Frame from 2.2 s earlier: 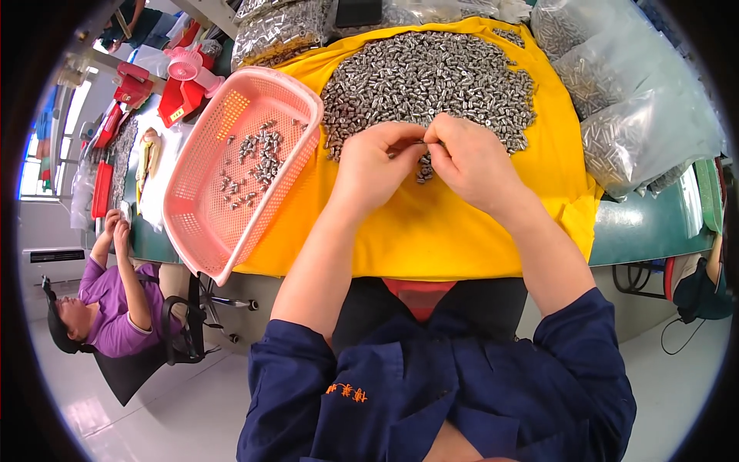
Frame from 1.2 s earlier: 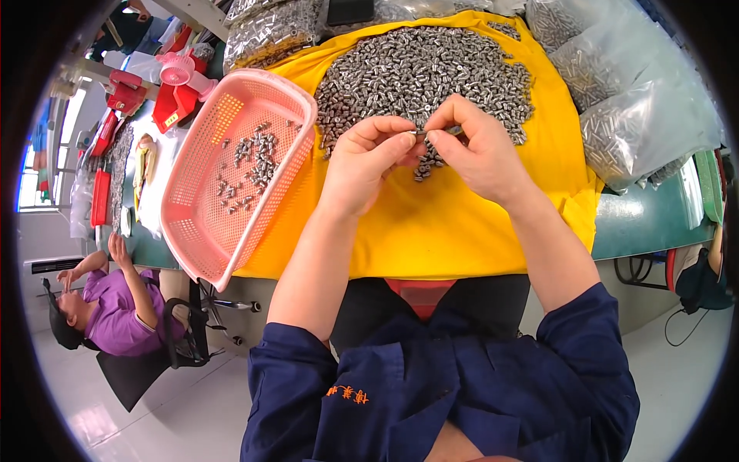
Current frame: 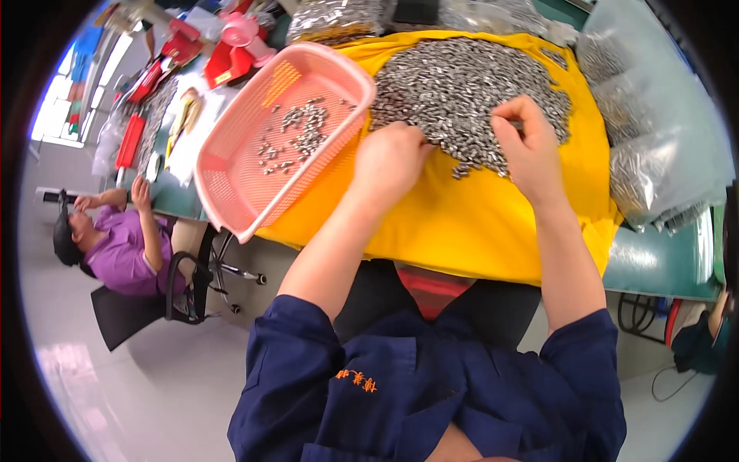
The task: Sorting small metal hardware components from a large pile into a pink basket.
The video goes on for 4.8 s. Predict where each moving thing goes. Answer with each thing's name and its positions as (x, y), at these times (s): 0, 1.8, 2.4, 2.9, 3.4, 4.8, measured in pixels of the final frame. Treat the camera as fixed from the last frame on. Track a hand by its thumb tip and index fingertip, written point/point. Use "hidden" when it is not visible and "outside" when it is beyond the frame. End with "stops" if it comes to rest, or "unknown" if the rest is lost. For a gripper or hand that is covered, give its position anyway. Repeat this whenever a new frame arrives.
thin metal pin gauge: (512, 121) (486, 136) (487, 138) (500, 128) (512, 117) (488, 121)
small metal sleeve: hidden (454, 135) (462, 138) (435, 123) hidden hidden
left hand: (424, 148)/(416, 145) (445, 134)/(449, 123) (450, 136)/(453, 128) (425, 126)/(423, 115) (421, 136)/(422, 125) (420, 162)/(424, 152)
right hand: (495, 118)/(497, 115) (476, 136)/(479, 134) (476, 140)/(477, 135) (484, 129)/(487, 126) (494, 115)/(494, 111) (473, 121)/(474, 115)

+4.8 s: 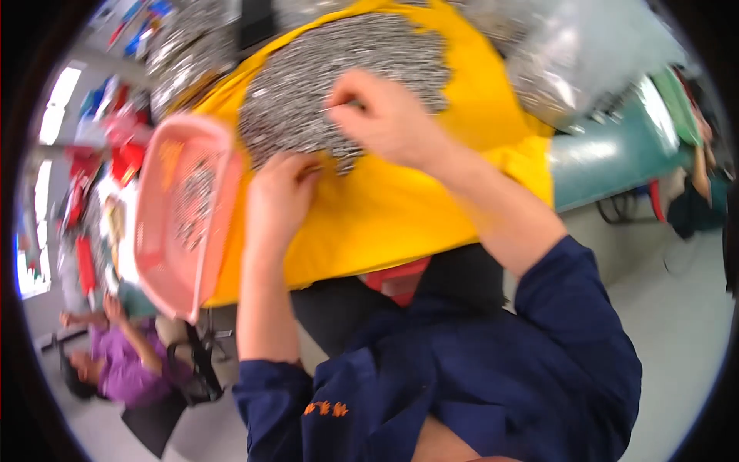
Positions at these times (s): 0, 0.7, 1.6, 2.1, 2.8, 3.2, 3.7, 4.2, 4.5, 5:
thin metal pin gauge: (352, 104) (364, 105) (363, 111) (370, 110) (376, 82) (373, 88) hidden hidden hidden hidden
small metal sleeve: hidden hidden (324, 126) (283, 124) hidden hidden hidden hidden hidden hidden
left hand: (314, 173)/(314, 162) (324, 164)/(326, 157) (321, 134)/(317, 118) (274, 131)/(283, 119) (329, 165)/(329, 159) (235, 84)/(233, 72) outside outside outside outside
right hand: (336, 113)/(337, 105) (345, 114)/(348, 109) (351, 117)/(352, 114) (356, 119)/(355, 114) (361, 88)/(359, 83) (353, 92)/(354, 88) (333, 163)/(326, 153) (328, 181)/(327, 173) (329, 177)/(326, 171) (328, 184)/(325, 175)

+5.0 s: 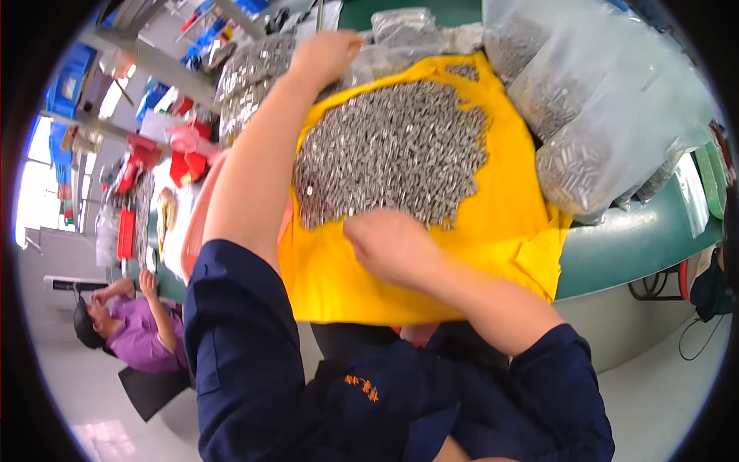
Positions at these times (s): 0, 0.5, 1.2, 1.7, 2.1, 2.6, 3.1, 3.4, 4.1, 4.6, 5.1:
thin metal pin gauge: hidden (404, 173) (396, 188) (395, 187) (396, 193) (393, 197) (391, 200) (392, 200) (394, 193) (392, 196) (402, 186)
small metal sleeve: hidden hidden hidden (380, 193) (380, 198) (379, 199) (384, 199) (385, 199) (365, 185) (375, 197) (352, 188)
left hand: (358, 45)/(359, 42) (351, 216)/(346, 208) (368, 222)/(371, 213) (370, 207)/(372, 197) (372, 201)/(375, 188) (373, 203)/(375, 191) (374, 206)/(377, 195) (377, 204)/(381, 192) (356, 192)/(362, 181) (362, 197)/(367, 187) (341, 192)/(342, 181)
right hand: (360, 242)/(359, 234) (392, 177)/(393, 169) (386, 194)/(388, 187) (385, 192)/(386, 186) (389, 198)/(387, 194) (389, 202)/(389, 195) (388, 203)/(387, 195) (390, 201)/(391, 195) (384, 198)/(385, 189) (383, 199)/(384, 192) (390, 187)/(391, 183)

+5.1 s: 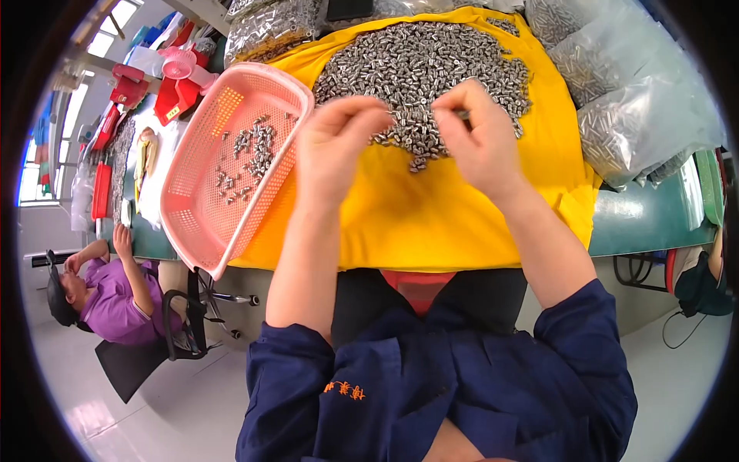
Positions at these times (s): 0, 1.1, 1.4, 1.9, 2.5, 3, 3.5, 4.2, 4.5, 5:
thin metal pin gauge: (455, 113) (430, 137) (439, 118) (439, 124) (439, 123) (439, 122) (437, 124) (450, 107) (452, 106) (443, 121)
small metal sleeve: hidden hidden (378, 111) (412, 129) (412, 127) (413, 126) (412, 119) hidden hidden hidden
left hand: (377, 116)/(379, 103) (372, 123)/(370, 120) (376, 113)/(377, 102) (405, 135)/(404, 121) (414, 137)/(417, 126) (398, 126)/(402, 113) (403, 128)/(404, 119) (256, 136)/(253, 121) (389, 158)/(394, 149) (410, 134)/(411, 123)
right hand: (441, 113)/(442, 109) (419, 144)/(416, 139) (428, 120)/(425, 115) (431, 130)/(430, 122) (428, 131)/(429, 127) (428, 126)/(429, 123) (428, 126)/(428, 121) (433, 112)/(434, 110) (437, 109)/(436, 104) (432, 126)/(431, 122)

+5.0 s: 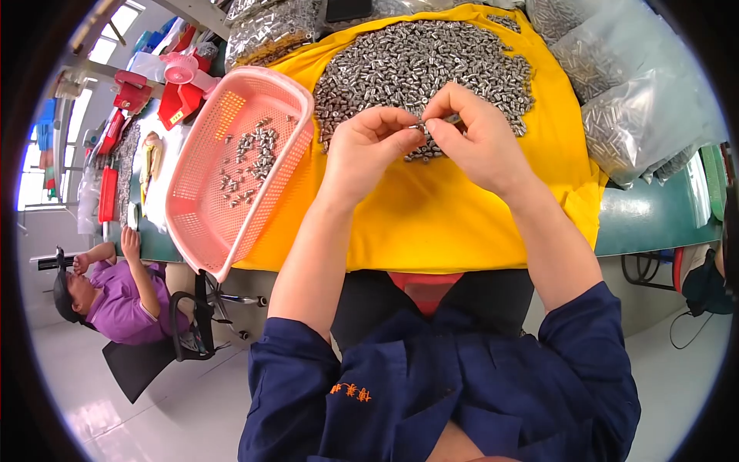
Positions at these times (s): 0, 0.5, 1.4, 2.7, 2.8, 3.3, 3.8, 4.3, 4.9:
thin metal pin gauge: (446, 119) (436, 129) (439, 125) (440, 126) (438, 127) (435, 130) (433, 123) (432, 113) (479, 140)
small metal sleeve: (418, 126) (417, 129) (416, 128) (417, 127) (416, 128) (419, 131) (411, 129) (409, 114) (418, 118)
left hand: (413, 133)/(414, 121) (414, 135)/(413, 122) (410, 136)/(413, 118) (411, 136)/(413, 119) (411, 136)/(412, 118) (412, 139)/(414, 123) (409, 133)/(409, 119) (404, 121)/(406, 107) (384, 165)/(398, 146)
right hand: (434, 125)/(434, 120) (431, 132)/(432, 128) (432, 130)/(434, 124) (434, 131)/(436, 125) (432, 131)/(435, 124) (430, 133)/(432, 126) (429, 124)/(430, 118) (425, 117)/(427, 111) (471, 146)/(475, 143)

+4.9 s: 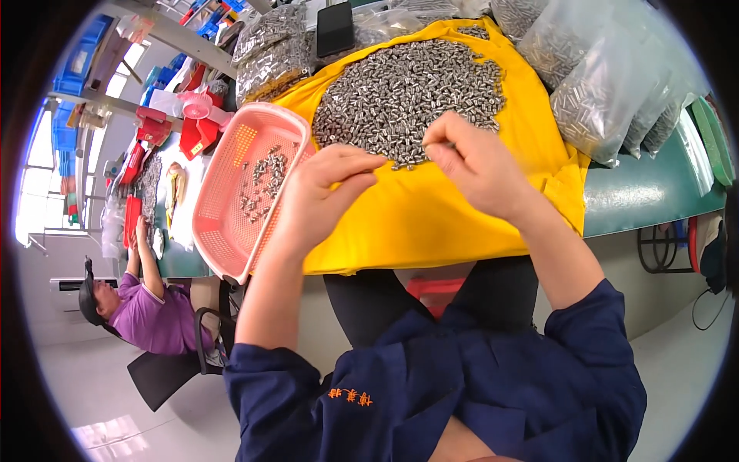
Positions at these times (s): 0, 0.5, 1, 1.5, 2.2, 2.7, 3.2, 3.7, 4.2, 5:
thin metal pin gauge: (440, 144) (424, 128) (422, 132) (422, 135) (433, 121) (461, 106) (448, 119) (439, 103) (421, 113) (422, 126)
small metal sleeve: (394, 135) (401, 136) (407, 137) (407, 138) (413, 126) hidden hidden hidden hidden hidden
left hand: (368, 176)/(377, 160) (400, 143)/(392, 131) (400, 144)/(400, 128) (401, 144)/(401, 132) (410, 133)/(407, 124) (374, 16)/(372, 12) (371, 9)/(372, 3) (393, 168)/(389, 161) (395, 179)/(390, 173) (387, 132)/(398, 124)
right hand: (433, 150)/(438, 148) (413, 133)/(416, 131) (419, 135)/(423, 131) (417, 138)/(420, 133) (420, 127)/(425, 125) (448, 107)/(450, 104) (439, 120)/(438, 116) (423, 106)/(425, 100) (408, 117)/(411, 115) (413, 128)/(416, 125)

